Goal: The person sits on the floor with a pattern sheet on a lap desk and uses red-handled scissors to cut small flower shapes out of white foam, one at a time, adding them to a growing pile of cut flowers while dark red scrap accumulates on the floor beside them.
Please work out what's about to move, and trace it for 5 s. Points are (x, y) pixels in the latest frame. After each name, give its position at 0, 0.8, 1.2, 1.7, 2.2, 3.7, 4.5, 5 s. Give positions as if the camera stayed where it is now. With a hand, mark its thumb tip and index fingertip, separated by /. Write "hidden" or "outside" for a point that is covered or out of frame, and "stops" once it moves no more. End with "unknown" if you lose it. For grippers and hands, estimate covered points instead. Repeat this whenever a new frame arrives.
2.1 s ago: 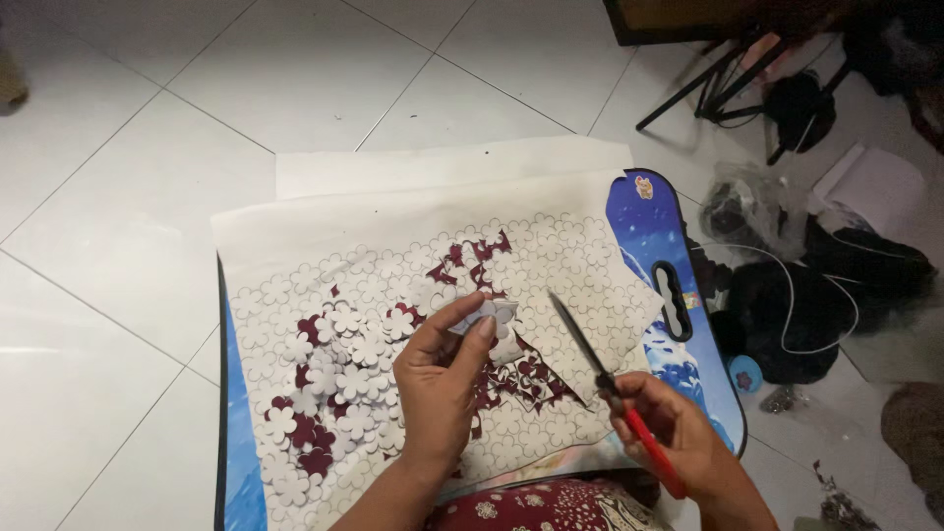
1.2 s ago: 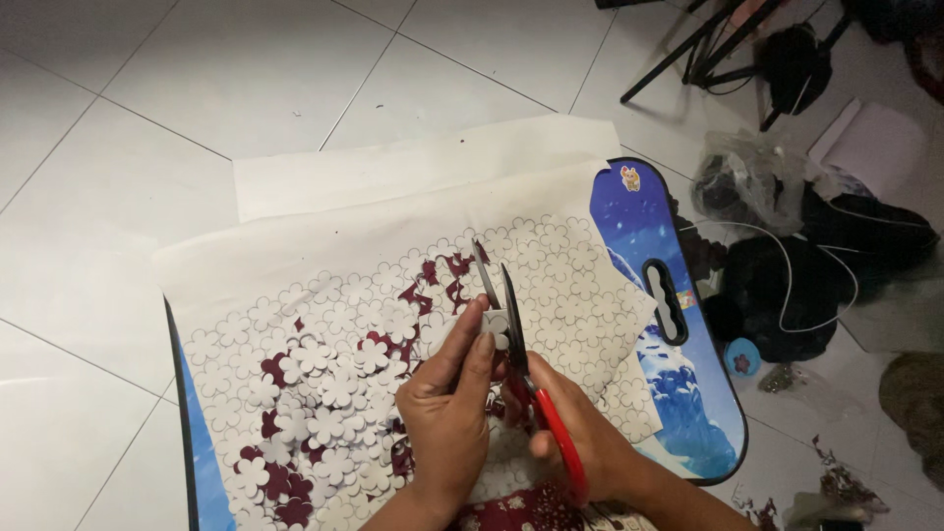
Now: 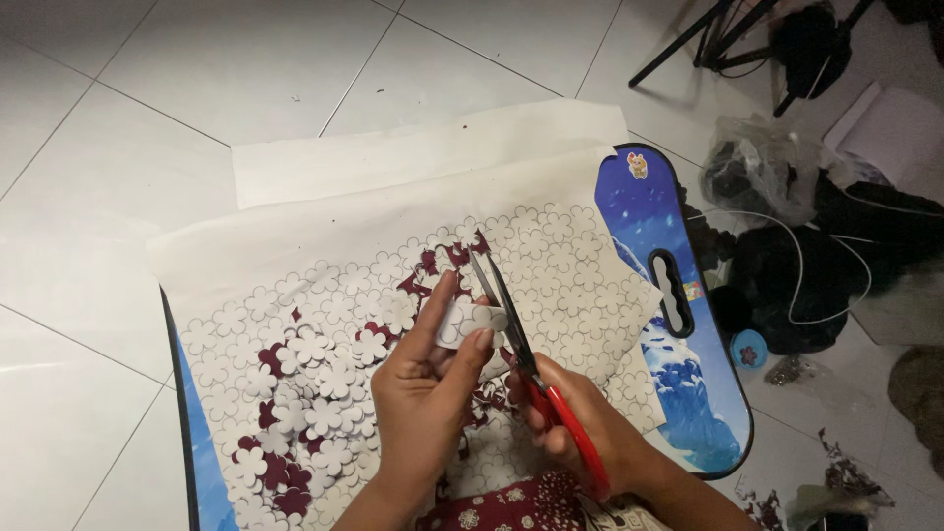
red-handled scissors: (533, 372) (537, 380) (538, 379) (539, 387) (533, 384) (537, 394) stops
left hand: (483, 339)/(449, 279) (496, 344)/(428, 262) (496, 350)/(421, 260) (482, 344)/(403, 260) (472, 346)/(363, 280) (469, 347)/(387, 263) (469, 344)/(399, 264) (486, 357)/(427, 280)
right hand: (562, 426)/(508, 392) (573, 434)/(510, 369) (581, 437)/(514, 390) (575, 440)/(537, 416) (568, 436)/(527, 415) (572, 453)/(549, 428) (570, 449)/(558, 432) (571, 437)/(518, 412)

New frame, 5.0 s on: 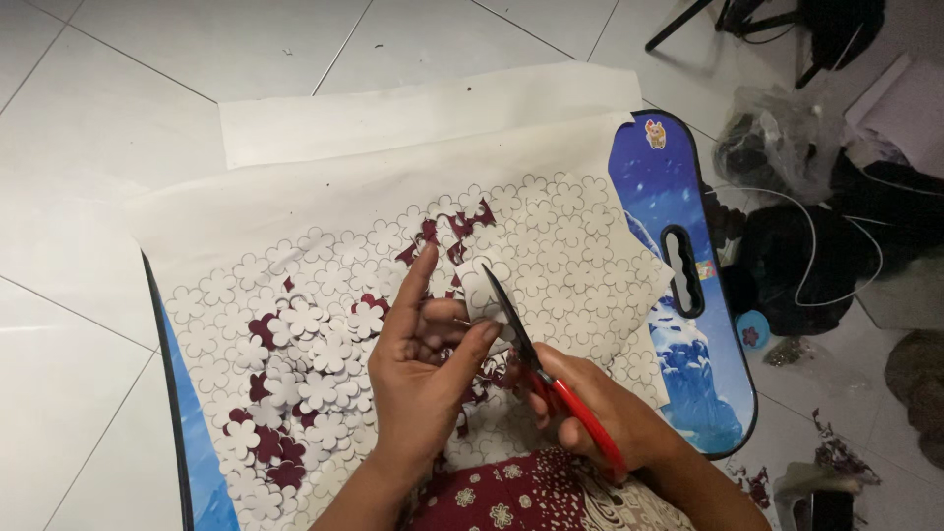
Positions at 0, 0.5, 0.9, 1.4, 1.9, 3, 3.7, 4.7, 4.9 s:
white foam piece with flower outlines: (484, 299) (480, 312) (482, 317) (483, 320) (476, 318) (468, 301) (494, 314) stops
left hand: (486, 332)/(426, 250) (507, 336)/(465, 266) (510, 334)/(489, 290) (511, 338)/(493, 286) (498, 338)/(479, 288) (465, 321)/(445, 282) (498, 347)/(471, 283) (495, 346)/(464, 284) (491, 345)/(459, 283)
right hand: (573, 417)/(517, 388) (579, 426)/(503, 375) (570, 421)/(506, 372) (572, 421)/(516, 335) (576, 417)/(512, 370) (581, 429)/(550, 414) (578, 422)/(516, 362) (580, 428)/(523, 383) (585, 425)/(536, 400)

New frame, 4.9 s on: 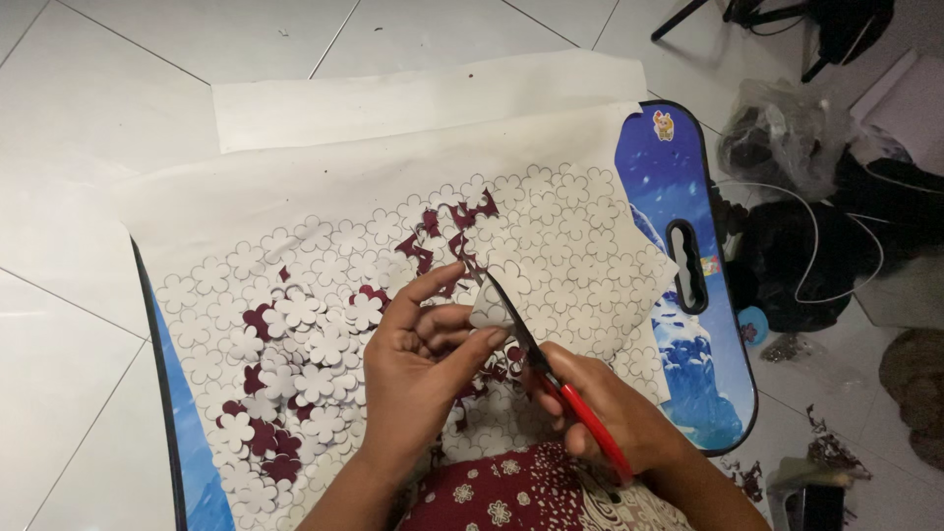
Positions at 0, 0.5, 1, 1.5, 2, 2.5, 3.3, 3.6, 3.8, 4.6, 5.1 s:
left hand: (490, 338)/(458, 274) (472, 322)/(434, 263) (495, 336)/(458, 266) (486, 340)/(440, 252) (473, 336)/(431, 251) (493, 335)/(448, 265) (513, 339)/(504, 320) (515, 335)/(504, 318) (505, 329)/(491, 299) (505, 337)/(499, 311) (489, 334)/(480, 304)
right hand: (585, 421)/(534, 393) (578, 426)/(561, 408) (579, 426)/(536, 385) (580, 438)/(556, 404) (577, 440)/(553, 408) (574, 425)/(524, 382) (566, 425)/(501, 348) (568, 425)/(500, 359) (567, 425)/(504, 362) (575, 423)/(502, 344) (577, 422)/(521, 390)

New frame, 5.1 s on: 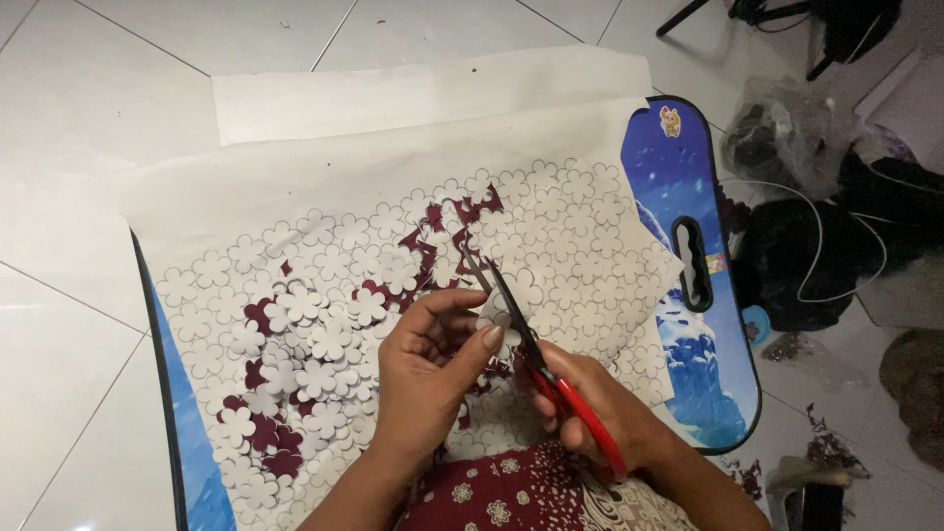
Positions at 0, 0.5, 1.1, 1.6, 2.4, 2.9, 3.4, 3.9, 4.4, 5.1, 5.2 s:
white foam piece with flower outlines: (500, 317) (490, 315) (482, 306) (492, 320) (480, 315) (473, 308) (468, 307) (483, 314) (505, 320) stops
left hand: (492, 331)/(483, 301) (475, 325)/(465, 294) (480, 319)/(454, 275) (496, 340)/(473, 280) (484, 328)/(460, 276) (474, 322)/(448, 275) (466, 318)/(437, 268) (480, 329)/(446, 268) (510, 337)/(492, 300) (501, 331)/(494, 313) (496, 323)/(480, 294)
right hand: (581, 420)/(523, 387) (578, 426)/(542, 405) (559, 424)/(535, 392) (578, 422)/(513, 360) (583, 418)/(541, 399) (575, 426)/(559, 410) (577, 438)/(556, 409) (569, 429)/(544, 400) (582, 420)/(492, 351) (564, 424)/(496, 366) (564, 418)/(497, 363)

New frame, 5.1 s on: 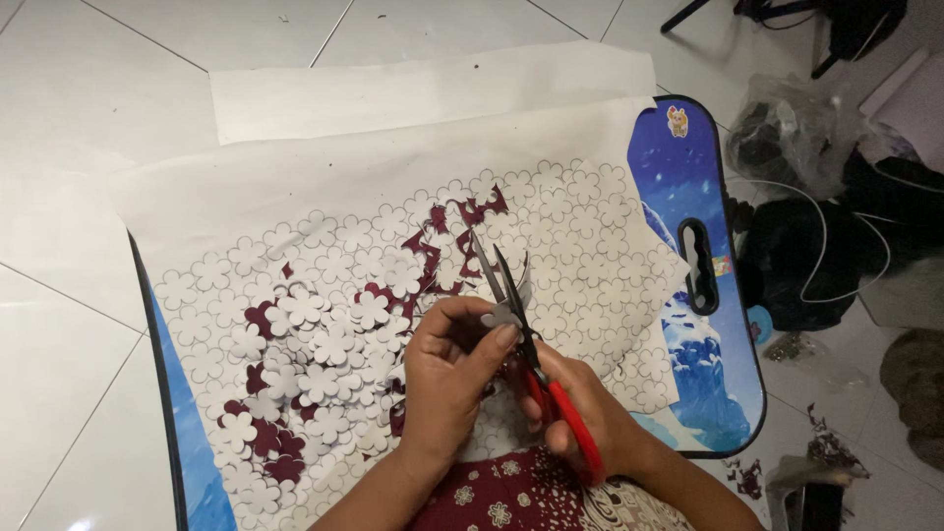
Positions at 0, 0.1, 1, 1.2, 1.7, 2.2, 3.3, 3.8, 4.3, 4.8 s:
red-handled scissors: (534, 367) (533, 366) (541, 368) (541, 367) (540, 369) (538, 370) (594, 305) (584, 315) (553, 337) (550, 346)
white foam piece with flower outlines: (500, 317) (501, 321) (507, 334) (501, 333) (486, 323) (471, 314) hidden hidden hidden hidden
small white foam piece: hidden hidden hidden hidden hidden hidden hidden hidden (466, 254) (482, 292)
left hand: (504, 332)/(497, 314) (498, 324)/(482, 295) (500, 340)/(496, 309) (494, 336)/(487, 303) (480, 329)/(474, 299) (470, 323)/(462, 291) (510, 320)/(501, 276) (492, 287)/(504, 263) (441, 256)/(434, 219) (491, 310)/(465, 249)
right hand: (569, 428)/(498, 367) (568, 422)/(499, 363) (583, 421)/(519, 380) (582, 419)/(524, 387) (572, 424)/(530, 392) (566, 435)/(545, 405) (642, 359)/(568, 350) (613, 358)/(558, 346) (578, 389)/(539, 369) (584, 397)/(523, 357)

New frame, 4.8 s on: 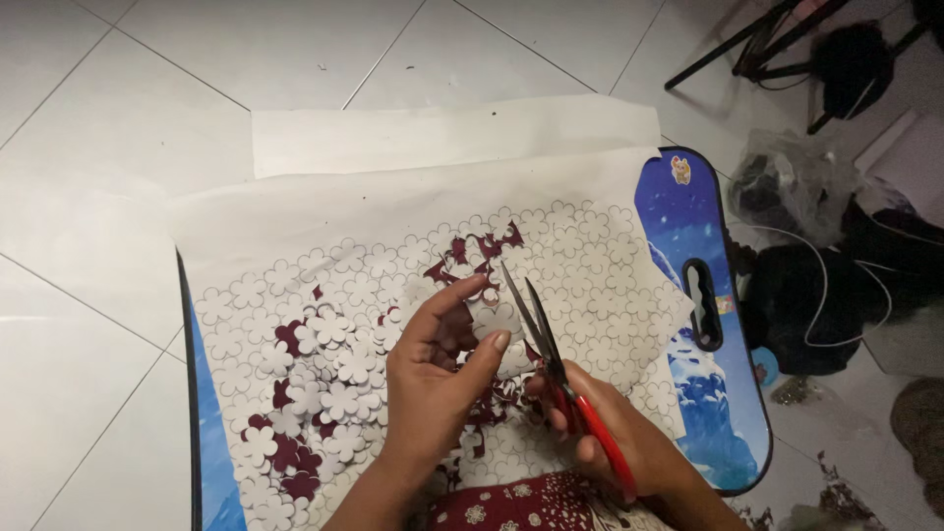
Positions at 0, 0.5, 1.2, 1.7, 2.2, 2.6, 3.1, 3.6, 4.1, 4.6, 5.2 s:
red-handled scissors: (559, 378) (555, 388) (557, 392) (560, 394) (563, 393) (565, 398) (564, 396) (567, 398) (565, 406) (569, 411) (565, 398)
small white foam piece: (496, 322) (509, 333) (518, 338) (518, 338) (515, 336) (516, 337) (515, 335) (520, 340) (512, 345) (502, 344) (527, 358)
left hand: (504, 339)/(480, 280) (508, 353)/(493, 304) (510, 353)/(509, 322) (511, 356)/(508, 321) (510, 354)/(507, 316) (509, 356)/(507, 321) (503, 347)/(486, 314) (509, 359)/(491, 311) (501, 362)/(477, 308) (497, 367)/(474, 305) (522, 370)/(479, 290)
right hand: (592, 427)/(532, 388) (592, 441)/(528, 395) (595, 445)/(526, 395) (592, 451)/(531, 401) (601, 454)/(561, 425) (599, 457)/(586, 436) (598, 452)/(562, 429) (610, 461)/(568, 425) (600, 475)/(570, 435) (599, 483)/(575, 437) (610, 456)/(541, 406)

